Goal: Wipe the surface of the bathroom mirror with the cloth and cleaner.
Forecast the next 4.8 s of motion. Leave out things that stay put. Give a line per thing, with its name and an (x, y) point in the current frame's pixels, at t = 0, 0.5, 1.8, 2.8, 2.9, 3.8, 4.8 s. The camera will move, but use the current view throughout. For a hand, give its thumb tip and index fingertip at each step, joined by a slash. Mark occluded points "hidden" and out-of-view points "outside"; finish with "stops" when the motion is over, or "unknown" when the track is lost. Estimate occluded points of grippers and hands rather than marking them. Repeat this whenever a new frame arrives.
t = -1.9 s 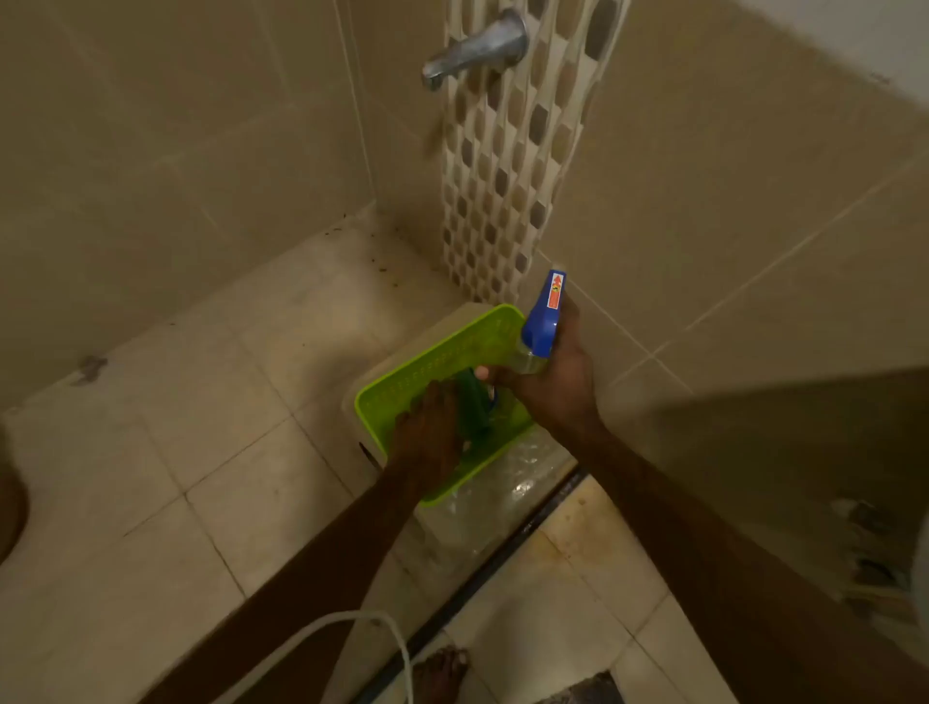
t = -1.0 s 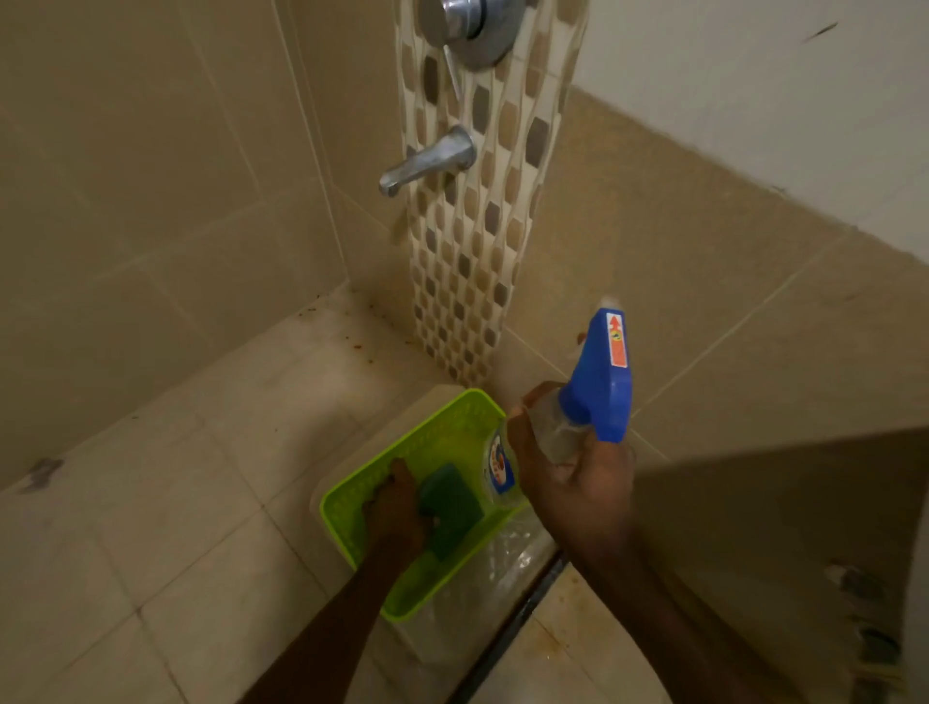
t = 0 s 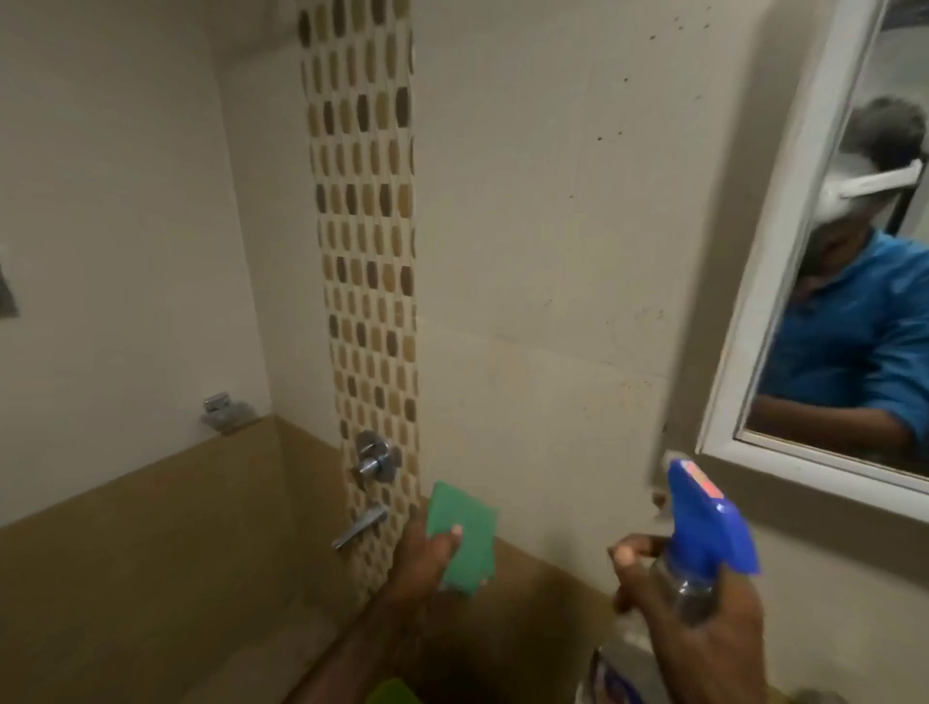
green folded cloth: (463, 537) (593, 348) outside outside outside outside outside
clear spray bottle with blue nozzle: (665, 617) outside outside outside outside outside outside
left hand: (447, 538)/(440, 522) (598, 347)/(587, 336) outside outside outside outside unknown
right hand: (624, 544)/(645, 522) outside outside outside outside outside outside

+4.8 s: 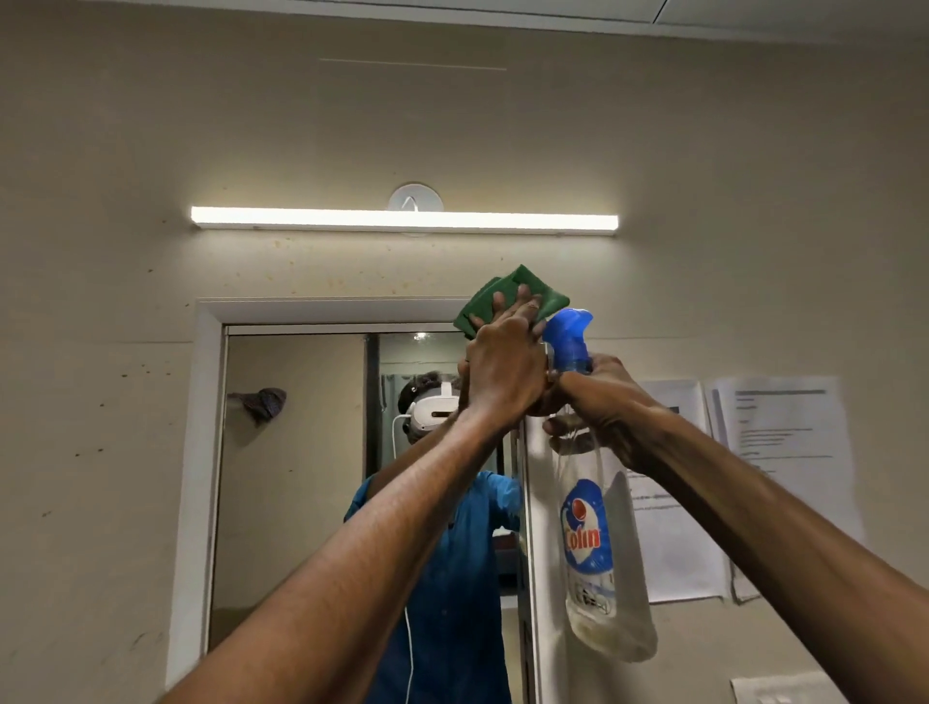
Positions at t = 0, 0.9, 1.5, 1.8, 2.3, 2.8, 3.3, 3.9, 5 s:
green folded cloth: (511, 300) (535, 345) (539, 415) (542, 449) (546, 534) (547, 602) (547, 681) outside (159, 286)
clear spray bottle with blue nozzle: (592, 494) (612, 553) (627, 668) outside outside outside outside outside (264, 628)
left hand: (536, 325)/(537, 290) (544, 368)/(561, 347) (552, 442)/(570, 417) (553, 474)/(571, 447) (551, 564)/(573, 531) (553, 638)/(576, 600) outside/(581, 682) outside (152, 320)/(162, 270)
right hand: (539, 400)/(542, 384) (546, 463)/(557, 444) (570, 564)/(562, 539) (568, 627)/(563, 593) outside outside outside outside (193, 527)/(216, 488)

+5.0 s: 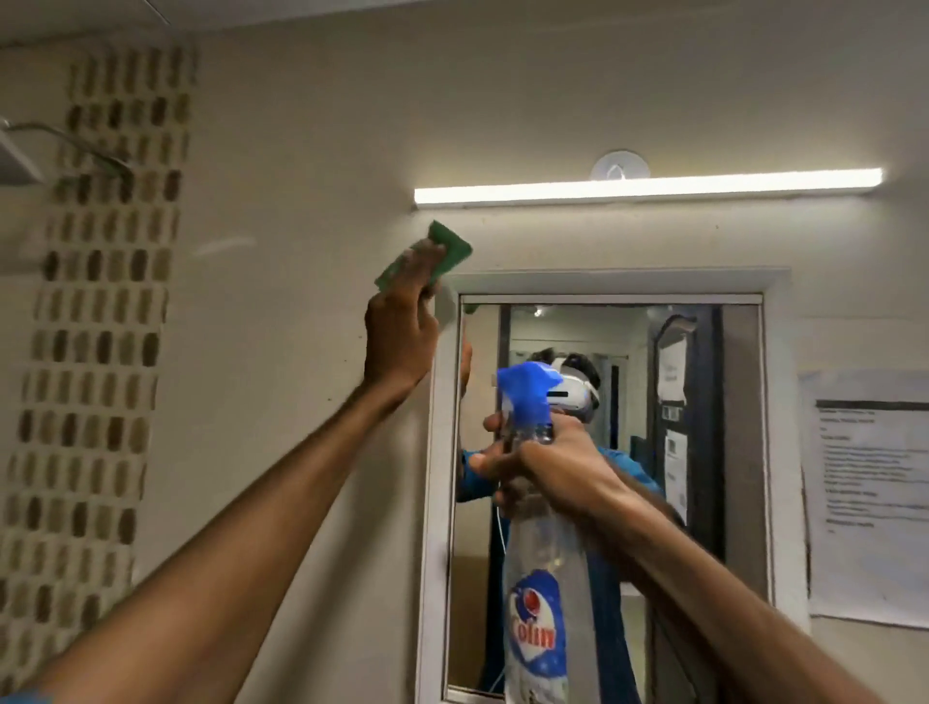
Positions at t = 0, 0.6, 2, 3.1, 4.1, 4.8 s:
green folded cloth: (431, 257) (444, 296) (438, 416) (429, 576) (446, 692) (516, 701)
clear spray bottle with blue nozzle: (544, 559) (477, 487) (472, 668) outside outside outside
left hand: (425, 287)/(433, 243) (431, 329)/(464, 299) (447, 454)/(461, 420) (415, 635)/(451, 571) outside/(452, 675) outside/(538, 695)
right hand: (480, 464)/(485, 434) (442, 401)/(454, 390) (431, 569)/(433, 549) outside outside outside

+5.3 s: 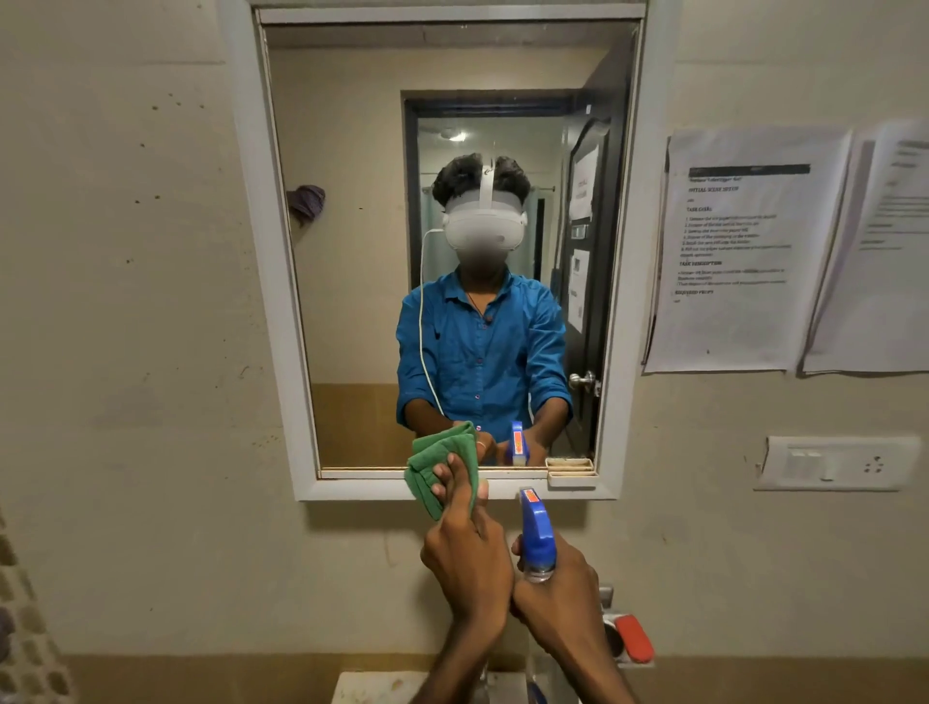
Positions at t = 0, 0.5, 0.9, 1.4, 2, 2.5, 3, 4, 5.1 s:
green folded cloth: (443, 467) (495, 464) (536, 462) (287, 295) (270, 4) outside outside outside (617, 182)
clear spray bottle with blue nozzle: (544, 624) (590, 611) (605, 599) (515, 501) (424, 255) (464, 244) (542, 256) (686, 265) (686, 422)
left hand: (484, 495)/(467, 460) (538, 494)/(521, 463) (567, 486)/(550, 454) (295, 288)/(295, 273) (297, 37)/outside (357, 35)/(360, 6) (454, 21)/outside (620, 47)/(665, 0) (621, 217)/(646, 188)
right hand: (495, 566)/(510, 552) (536, 559)/(549, 542) (565, 553)/(564, 534) (448, 471)/(460, 435) (363, 162)/(364, 133) (422, 150)/(424, 133) (495, 161)/(498, 117) (636, 161)/(623, 124) (613, 336)/(621, 304)

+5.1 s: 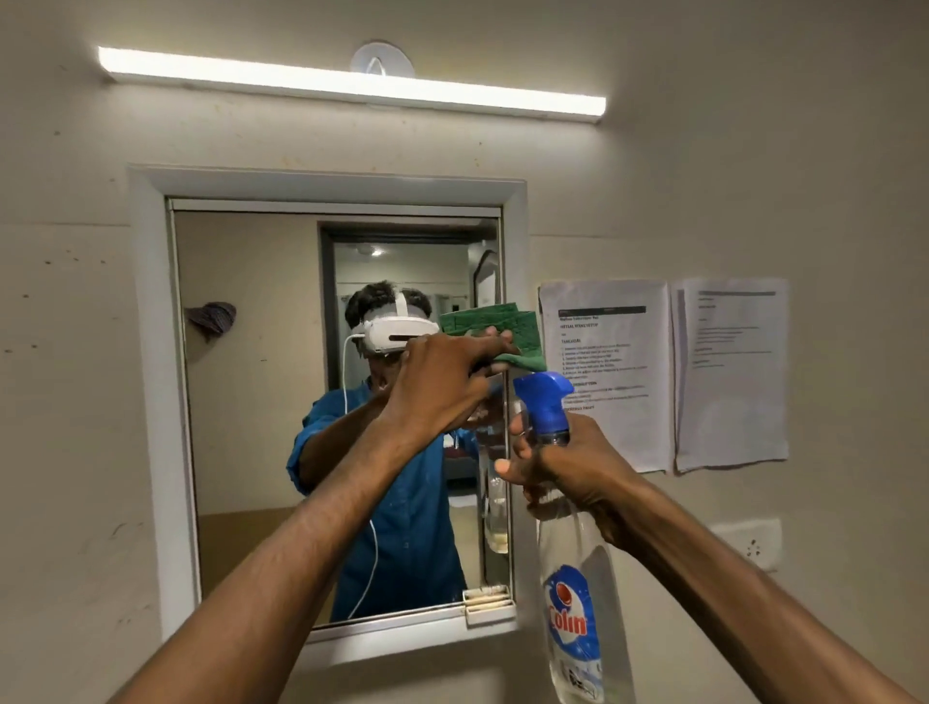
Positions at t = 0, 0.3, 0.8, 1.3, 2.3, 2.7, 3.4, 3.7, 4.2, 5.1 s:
green folded cloth: (493, 337) (494, 363) (496, 418) (496, 501) (491, 594) (397, 243) (435, 245) (437, 285) (443, 328) (450, 459)
clear spray bottle with blue nozzle: (572, 552) (564, 596) (562, 684) outside (610, 673) (523, 556) (469, 449) (477, 501) (485, 563) (483, 689)
left hand: (499, 365)/(517, 340) (491, 390)/(516, 361) (492, 447)/(515, 415) (493, 531)/(517, 503) (484, 633)/(518, 589) (369, 282)/(377, 239) (422, 272)/(456, 239) (427, 311)/(458, 284) (432, 355)/(462, 329) (448, 490)/(472, 453)
right hand: (503, 472)/(507, 441) (500, 510)/(509, 488) (493, 597)/(497, 558) (493, 673)/(504, 644) outside/(552, 652) (466, 513)/(461, 465) (434, 375)/(439, 350) (434, 420)/(433, 394) (435, 495)/(439, 476) (435, 636)/(445, 607)

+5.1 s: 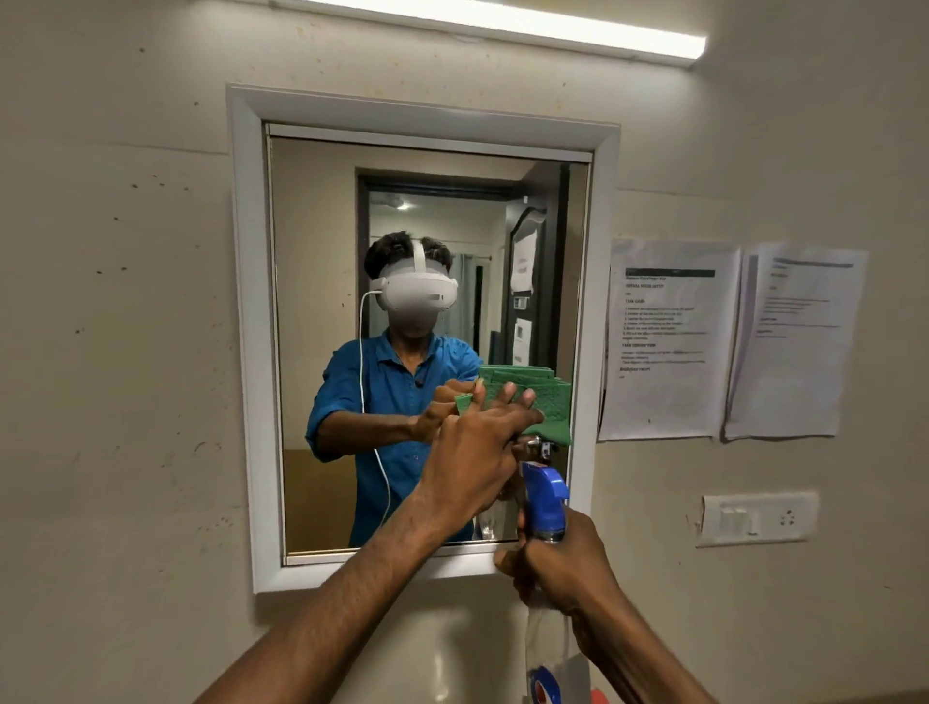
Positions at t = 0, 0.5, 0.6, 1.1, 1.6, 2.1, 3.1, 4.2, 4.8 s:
green folded cloth: (524, 404) (520, 471) (516, 494) (509, 526) (484, 125) (462, 176) (448, 306) (442, 460) (447, 547)
clear spray bottle with blue nozzle: (550, 610) (550, 653) (549, 657) (580, 617) (501, 434) (476, 396) (482, 515) (467, 654) (502, 654)
left hand: (520, 432)/(545, 399) (522, 502)/(545, 473) (515, 527)/(544, 498) (500, 535)/(514, 502) (440, 159)/(479, 102) (453, 202)/(479, 176) (440, 336)/(465, 301) (438, 494)/(460, 460) (442, 641)/(483, 579)
right hand: (504, 561)/(514, 537) (507, 618)/(524, 587) (502, 638)/(521, 600) (511, 646)/(527, 580) (455, 364)/(454, 340) (441, 323)/(438, 313) (435, 456)/(443, 444) (427, 625)/(439, 608) (417, 700)/(452, 643)

